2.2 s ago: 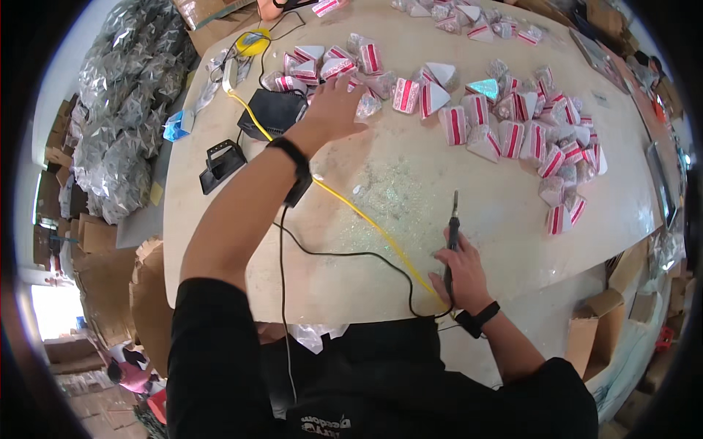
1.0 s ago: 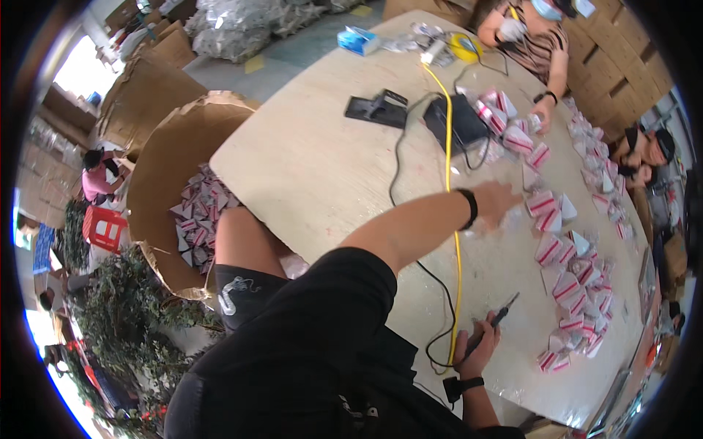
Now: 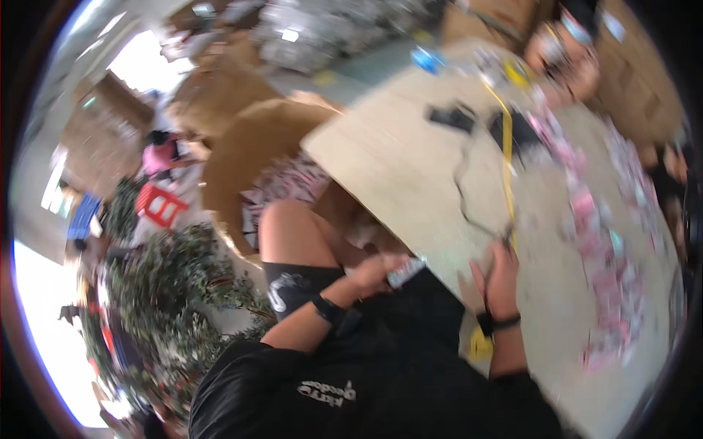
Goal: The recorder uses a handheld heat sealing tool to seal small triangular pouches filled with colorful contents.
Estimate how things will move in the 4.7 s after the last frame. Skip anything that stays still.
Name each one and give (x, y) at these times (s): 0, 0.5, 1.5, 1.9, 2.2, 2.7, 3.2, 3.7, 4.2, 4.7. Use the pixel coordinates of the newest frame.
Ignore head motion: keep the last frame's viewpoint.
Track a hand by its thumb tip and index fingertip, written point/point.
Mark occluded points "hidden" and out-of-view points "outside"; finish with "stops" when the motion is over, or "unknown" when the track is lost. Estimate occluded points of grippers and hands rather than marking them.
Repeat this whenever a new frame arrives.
black handheld heat sealing iron: (507, 239) (528, 260) (581, 209) (513, 182) (404, 207) (411, 207) (426, 196) (419, 193) (423, 186) (401, 232)
triangular sprinkle cake-slice pouch: (405, 271) (412, 271) (389, 249) (369, 243) (350, 247) (356, 239) (366, 224) (352, 214) (347, 216) (338, 215)
triangular sprinkle cake-slice pouch: (558, 226) (558, 226) (563, 228) (463, 205) (357, 240) (366, 221) (385, 204) (372, 194) (367, 201) (355, 195)
left hand: (404, 254)/(408, 263) (407, 254)/(416, 266) (378, 235)/(393, 239) (353, 231)/(365, 223) (334, 231)/(341, 223) (336, 229)/(349, 206) (341, 217)/(362, 200) (332, 218)/(377, 184) (307, 204)/(361, 189) (303, 208)/(348, 186)
right hand: (475, 266)/(494, 248) (496, 275)/(513, 268) (570, 228)/(573, 220) (472, 210)/(498, 199) (378, 235)/(395, 224) (392, 219)/(402, 217) (414, 211)/(415, 217) (416, 203)/(415, 216) (419, 214)/(426, 197) (431, 239)/(415, 221)

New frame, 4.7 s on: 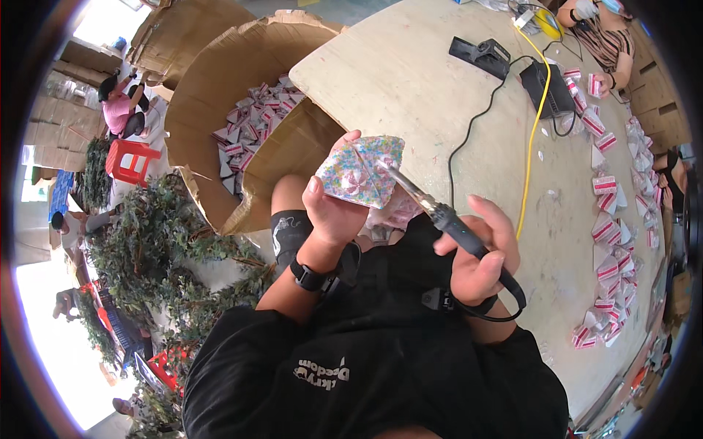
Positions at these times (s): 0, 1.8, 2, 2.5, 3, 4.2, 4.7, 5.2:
black handheld heat sealing iron: (450, 224) (431, 238) (434, 243) (452, 243) (461, 224) (411, 255) (409, 248) (423, 232)
triangular sprinkle cake-slice pouch: (349, 177) (336, 179) (338, 187) (337, 181) (322, 161) (318, 185) (302, 188) (304, 181)
triangular sprinkle cake-slice pouch: (383, 160) (371, 164) (371, 169) (369, 161) (352, 144) (357, 161) (338, 158) (337, 158)
left hand: (300, 173)/(359, 132) (330, 208)/(344, 144) (341, 212)/(349, 147) (344, 207)/(346, 137) (306, 173)/(326, 125) (284, 198)/(328, 130) (307, 221)/(310, 129) (270, 194)/(311, 130)
right hand: (495, 246)/(469, 208) (442, 239)/(432, 231) (442, 241)/(434, 236) (466, 243)/(456, 235) (470, 239)/(471, 221) (410, 271)/(427, 247) (411, 260)/(422, 240) (427, 247)/(438, 228)

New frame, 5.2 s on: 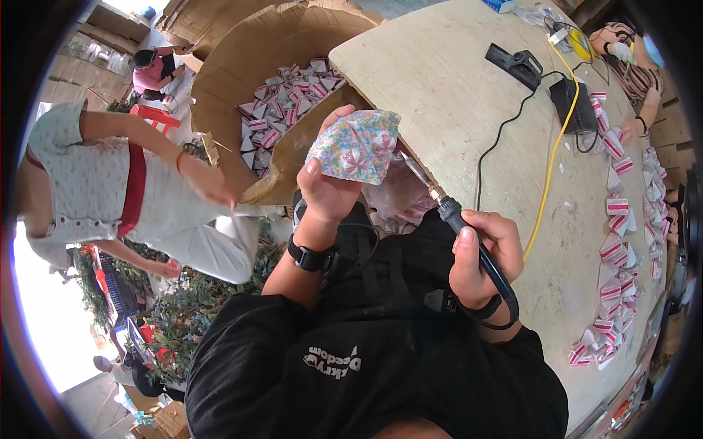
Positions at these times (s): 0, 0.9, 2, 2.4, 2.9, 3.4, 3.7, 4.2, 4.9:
black handheld heat sealing iron: (454, 216) (449, 212) (443, 211) (446, 208) (453, 206) (442, 210) (442, 208) (456, 203) (523, 164)
triangular sprinkle cake-slice pouch: (342, 153) (344, 157) (341, 161) (345, 158) (322, 146) (342, 154) (344, 156) (326, 147) hidden
triangular sprinkle cake-slice pouch: (378, 135) (384, 140) (381, 141) (382, 142) (357, 129) (378, 139) (381, 142) (360, 131) hidden
left hand: (310, 158)/(352, 107) (315, 166)/(358, 108) (319, 180)/(354, 111) (306, 158)/(357, 113) (278, 139)/(343, 109) (297, 150)/(354, 110) (301, 153)/(356, 112) (285, 138)/(341, 111) (275, 147)/(283, 146)
right hand: (456, 231)/(469, 214) (454, 225)/(465, 210) (455, 223)/(458, 209) (451, 218)/(460, 204) (457, 223)/(467, 204) (449, 227)/(457, 206) (448, 223)/(456, 204) (462, 223)/(470, 200) (514, 201)/(519, 179)

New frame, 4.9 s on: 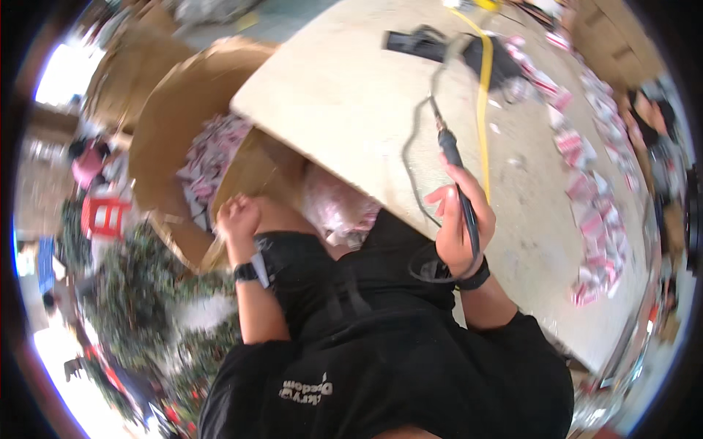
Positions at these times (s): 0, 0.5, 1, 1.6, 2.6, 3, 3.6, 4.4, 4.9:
black handheld heat sealing iron: (450, 151) (580, 199) (585, 277) (552, 270) (551, 272) (553, 264) (553, 261) (570, 262) (597, 241)
pair of triangular sprinkle cake-slice pouches: hidden hidden hidden hidden hidden (538, 167) (512, 156) (506, 144) (525, 100)
left hand: (224, 202)/(230, 199) (220, 151)/(220, 146) (313, 60)/(333, 61) (552, 192)/(551, 155) (564, 176)/(573, 165) (545, 171)/(543, 157) (518, 154)/(524, 140) (517, 145)/(523, 136) (527, 96)/(531, 89)
right hand: (452, 191)/(450, 169) (544, 201)/(564, 198) (546, 284)/(567, 283) (519, 272)/(534, 272) (522, 273)/(537, 272) (523, 267)/(536, 266) (523, 267)/(538, 262) (538, 267)/(555, 262) (564, 243)/(580, 237)

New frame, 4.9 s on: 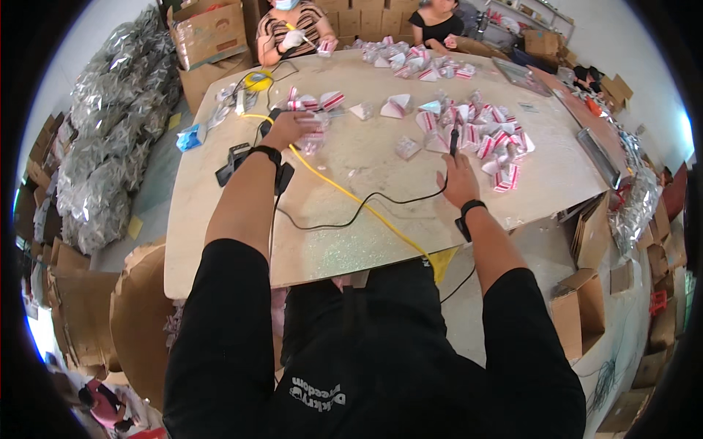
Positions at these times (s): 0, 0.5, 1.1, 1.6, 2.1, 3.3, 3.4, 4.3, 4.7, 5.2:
black handheld heat sealing iron: (454, 140) (441, 112) (454, 67) (424, 31) (412, 9) (394, 107) (388, 125) (318, 193) (258, 230) (244, 234)
pair of triangular sprinkle cake-slice pouches: (311, 132) (306, 117) (288, 100) (284, 87) (284, 80) (335, 135) (341, 155) (274, 233) (233, 285) (233, 301)
left hand: (308, 128)/(309, 120) (298, 105)/(301, 98) (276, 88)/(274, 85) (277, 77)/(278, 76) (275, 72)/(269, 74) (312, 132)/(325, 119) (314, 156)/(330, 139) (243, 256)/(252, 230) (219, 315)/(213, 285) (222, 329)/(220, 299)
right hand: (436, 173)/(441, 155) (445, 142)/(441, 131) (460, 103)/(453, 88) (439, 68)/(427, 55) (421, 40)/(411, 26) (347, 141)/(369, 125) (336, 169)/(361, 145) (284, 233)/(298, 199) (242, 282)/(242, 243) (257, 331)/(232, 264)

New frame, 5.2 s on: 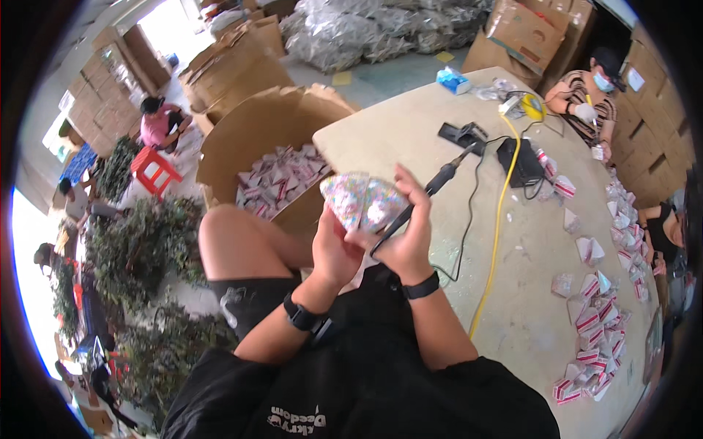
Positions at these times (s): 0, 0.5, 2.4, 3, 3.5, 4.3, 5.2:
black handheld heat sealing iron: (436, 182) (407, 184) (378, 232) (373, 232) (373, 230) (382, 223) (376, 222)
pair of triangular sprinkle cake-slice pouches: (364, 201) (355, 212) (338, 200) (343, 204) (342, 204) (335, 206) (334, 205)
left hand: (327, 202)/(355, 187) (336, 209)/(366, 201) (299, 192)/(334, 177) (303, 193)/(340, 180) (305, 192)/(341, 180) (302, 197)/(336, 185) (299, 192)/(334, 181)
right hand: (347, 237)/(402, 184) (357, 251)/(372, 194) (383, 238)/(395, 227) (378, 234)/(386, 232) (381, 229)/(388, 228) (390, 220)/(394, 221) (382, 220)/(387, 222)

